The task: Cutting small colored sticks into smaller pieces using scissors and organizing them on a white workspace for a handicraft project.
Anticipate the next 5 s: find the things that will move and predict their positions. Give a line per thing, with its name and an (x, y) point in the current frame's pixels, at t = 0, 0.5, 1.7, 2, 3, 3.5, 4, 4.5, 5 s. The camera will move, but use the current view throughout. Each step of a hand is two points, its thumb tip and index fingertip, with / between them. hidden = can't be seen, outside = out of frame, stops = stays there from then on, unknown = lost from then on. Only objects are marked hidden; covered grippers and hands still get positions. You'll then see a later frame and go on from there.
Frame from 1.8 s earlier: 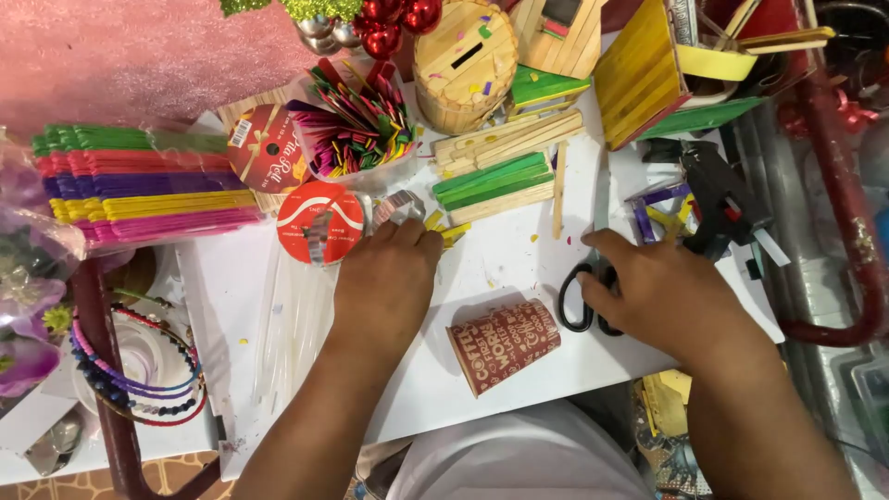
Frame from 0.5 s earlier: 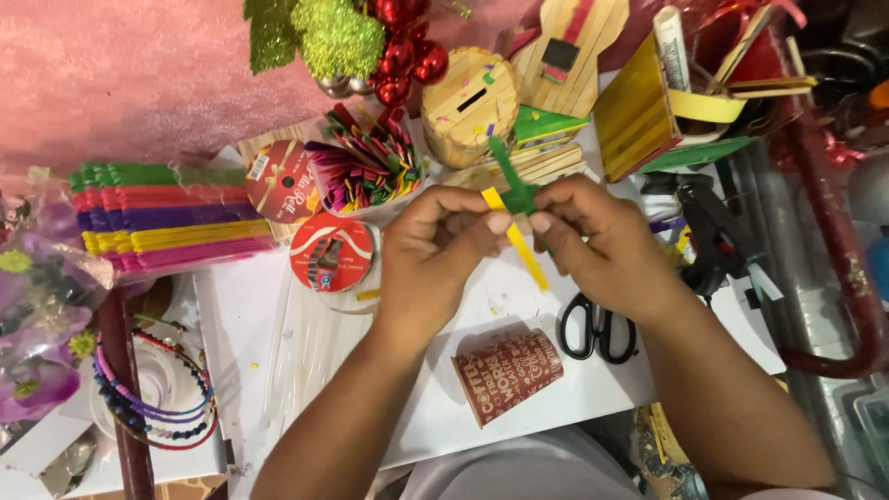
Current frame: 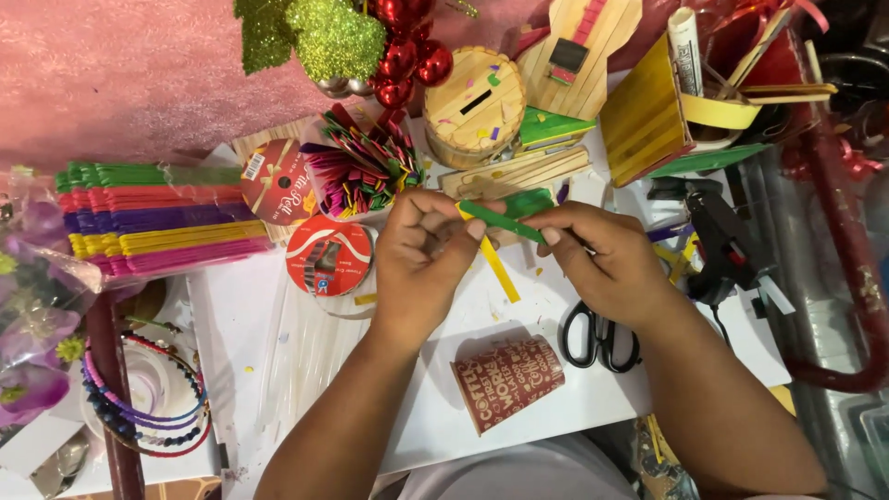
yellow craft stick: (490, 254) (500, 257) (484, 243) (502, 253) (541, 213) (553, 191) (573, 190) (572, 205) (564, 219)
green craft stick: (504, 222) (520, 234) (512, 216) (533, 233) (543, 194) (560, 187) (570, 185) hidden hidden
left hand: (489, 222)/(466, 210) (505, 234)/(482, 219) (474, 216)/(454, 186) (502, 229)/(486, 196) (530, 191)/(509, 177) (519, 178)/(489, 153) (532, 193)/(514, 161) (550, 206)/(568, 194) (536, 217)/(560, 209)
right hand: (551, 226)/(529, 219) (518, 249)/(528, 249) (597, 190)/(580, 212) (519, 255)/(531, 232) (569, 214)/(551, 203) (587, 216)/(590, 192) (616, 203)/(607, 189) (608, 209)/(606, 201) (593, 223)/(590, 209)

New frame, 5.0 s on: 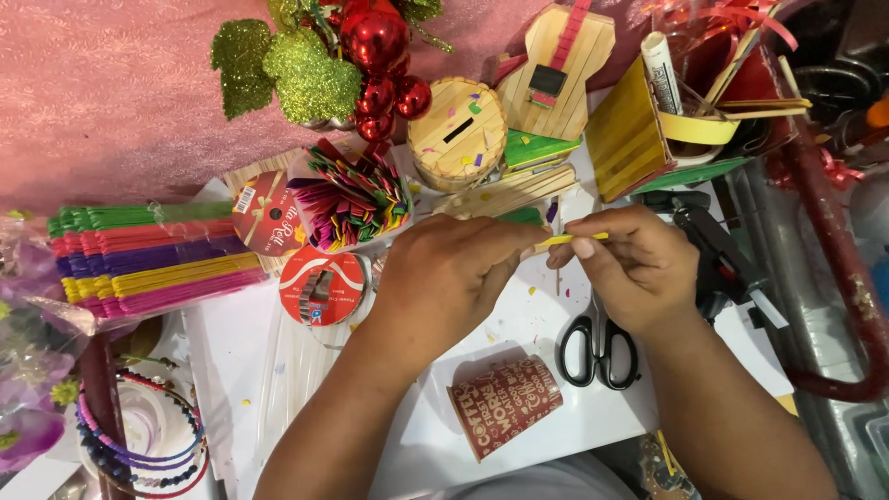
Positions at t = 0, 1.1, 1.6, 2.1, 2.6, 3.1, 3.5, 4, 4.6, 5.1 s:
black-handled scissors: (597, 306) (597, 285) (618, 300) (711, 273) (584, 243) (578, 243) (571, 233) (609, 218) (720, 210) (661, 215)
yellow craft stick: (549, 243) (532, 213) (514, 209) (554, 223) (549, 216) (553, 221) (547, 216) (510, 246) (568, 243) (586, 262)
green craft stick: hidden hidden (542, 175) (569, 214) hidden hidden hidden hidden hidden (605, 258)
left hand: (520, 243)/(543, 235) (521, 220)/(536, 202) (506, 218)/(528, 178) (501, 241)/(542, 221) (500, 244)/(541, 206) (494, 249)/(546, 210) (489, 246)/(541, 206) (510, 233)/(527, 176) (549, 244)/(514, 212) (553, 282)/(591, 258)
right hand: (579, 245)/(575, 231) (579, 353)/(592, 291) (633, 377)/(628, 296) (631, 363)/(633, 284) (594, 333)/(563, 258) (592, 332)/(561, 263) (571, 321)/(563, 262) (573, 299)/(579, 238) (627, 253)/(663, 200) (582, 270)/(607, 220)

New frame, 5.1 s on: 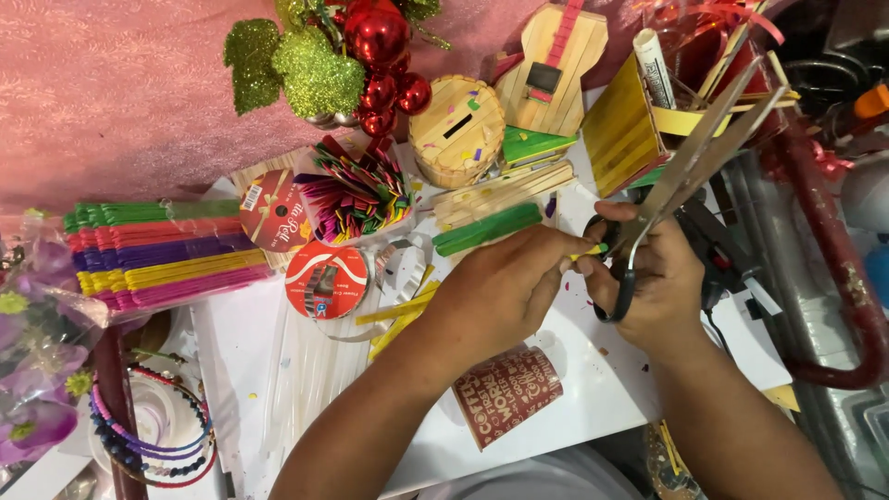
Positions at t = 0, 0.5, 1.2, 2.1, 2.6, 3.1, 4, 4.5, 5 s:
black-handled scissors: (656, 206) (681, 204) (574, 232) (559, 237) (569, 235) (605, 283) (580, 292) (576, 325) (576, 325)
yellow craft stick: (583, 253) (578, 253) (526, 213) (531, 219) (516, 220) hidden hidden (462, 266) (443, 263)
green craft stick: (601, 249) (600, 245) (549, 196) hidden hidden hidden hidden (483, 267) (492, 226)
left hand: (551, 271)/(588, 248) (556, 255)/(581, 240) (508, 219)/(534, 202) (502, 236)/(530, 213) (502, 232)/(530, 199) (459, 266)/(473, 246) (437, 296)/(466, 281) (444, 253)/(433, 237) (421, 256)/(399, 236)
right hand: (580, 262)/(604, 213) (591, 257)/(617, 203) (570, 309)/(563, 253) (569, 314)/(548, 263) (575, 312)/(580, 260) (597, 322)/(618, 286) (575, 325)/(574, 268) (511, 287)/(498, 262) (551, 234)/(517, 219)

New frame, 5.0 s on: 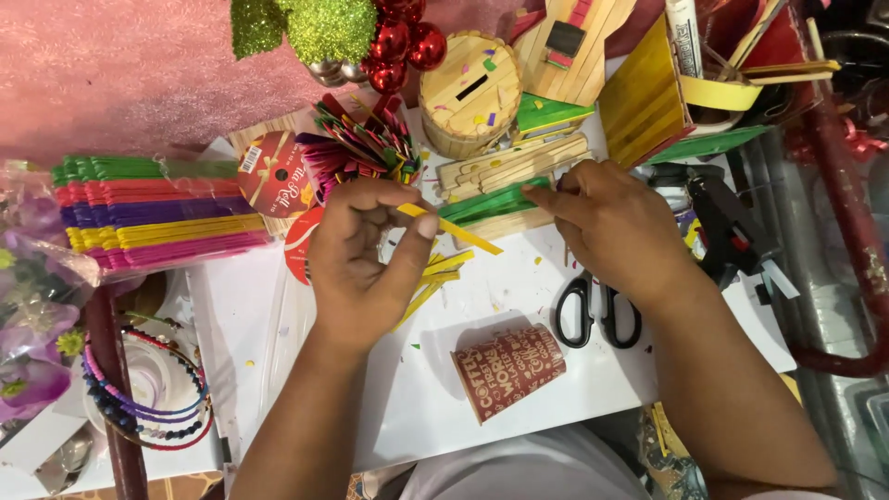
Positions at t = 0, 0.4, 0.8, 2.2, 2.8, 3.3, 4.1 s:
yellow craft stick: (451, 229) (453, 226) (454, 226) (460, 226) (499, 225) (506, 236) (504, 209)
green craft stick: hidden hidden hidden (505, 176) (501, 216) (506, 222) (513, 205)
left hand: (428, 222)/(406, 199) (430, 222)/(409, 203) (430, 225)/(411, 204) (437, 219)/(412, 190) (481, 215)/(457, 207) (492, 232)/(484, 200) (466, 216)/(444, 196)
right hand: (561, 206)/(527, 189) (538, 212)/(528, 200) (540, 215)/(534, 214) (548, 202)/(545, 189) (533, 232)/(520, 211) (526, 242)/(520, 232) (534, 240)/(541, 195)

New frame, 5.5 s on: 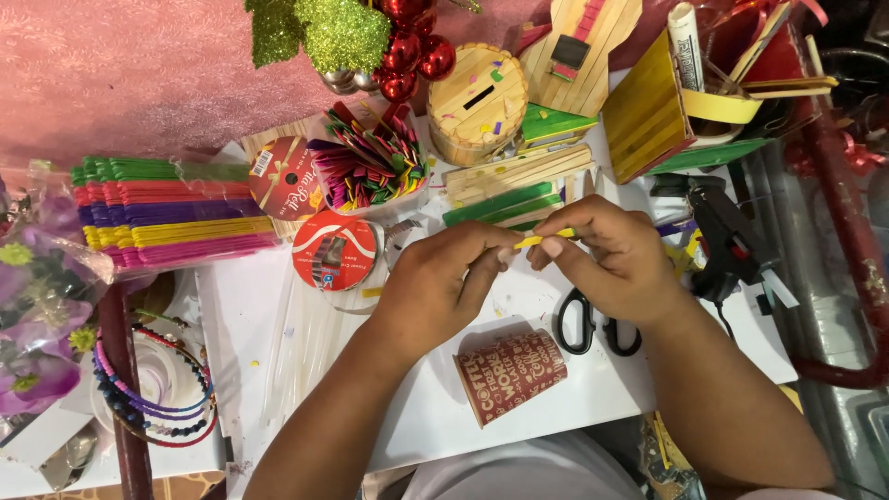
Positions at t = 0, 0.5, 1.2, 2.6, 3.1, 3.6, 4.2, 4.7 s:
yellow craft stick: (528, 242) (532, 223) (530, 234) (527, 239) (516, 238) (515, 228) (526, 248) hidden
green craft stick: hidden (535, 217) (527, 226) (549, 230) hidden hidden (529, 247) (512, 227)
left hand: (501, 245)/(523, 241) (493, 252)/(502, 217) (494, 251)/(504, 231) (506, 246)/(516, 237) (505, 247)/(514, 230) (481, 236)/(486, 227) (508, 251)/(514, 253) (472, 234)/(474, 226)
right hand: (547, 244)/(537, 233) (582, 211)/(576, 203) (564, 231)/(551, 219) (563, 234)/(557, 238) (566, 224)/(556, 213) (572, 219)/(567, 209) (541, 253)/(539, 243) (575, 230)/(579, 219)

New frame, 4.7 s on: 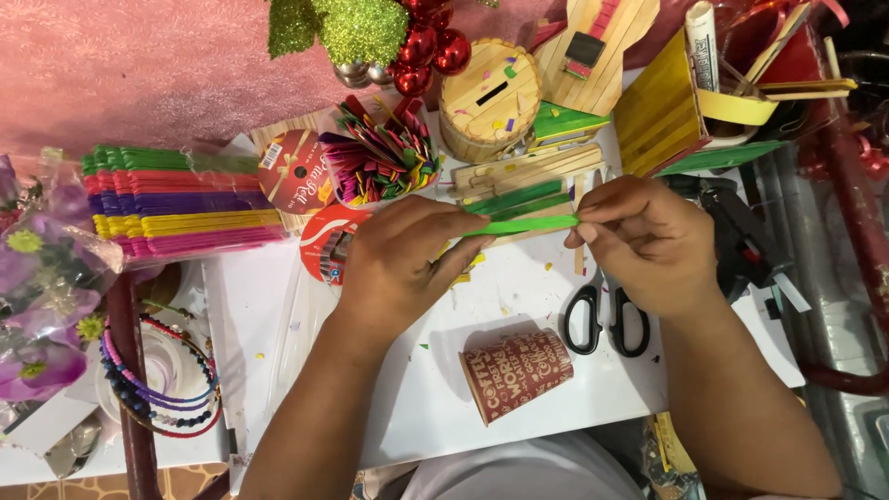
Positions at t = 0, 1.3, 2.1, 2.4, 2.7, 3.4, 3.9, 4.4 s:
black-handled scissors: (604, 278) (627, 271) (644, 152) (621, 150) (619, 150) (615, 166) (625, 142) (716, 117)
yellow craft stick: hidden (519, 235) (548, 130) (565, 121) (572, 129) (574, 144) (552, 139) (590, 157)
green craft stick: (522, 225) (537, 222) (599, 107) (611, 97) (619, 106) hidden hidden hidden
left hand: (482, 231)/(485, 223) (505, 246)/(522, 227) (539, 131)/(572, 114) (556, 124)/(586, 109) (561, 131)/(588, 120) (550, 154)/(584, 133) (550, 146)/(584, 107) (580, 131)/(577, 97)
right hand: (586, 230)/(590, 218) (635, 340)/(633, 260) (608, 240)/(605, 163) (621, 259)/(588, 184) (623, 262)/(587, 189) (625, 272)/(583, 198) (597, 250)/(593, 187) (605, 218)/(629, 152)

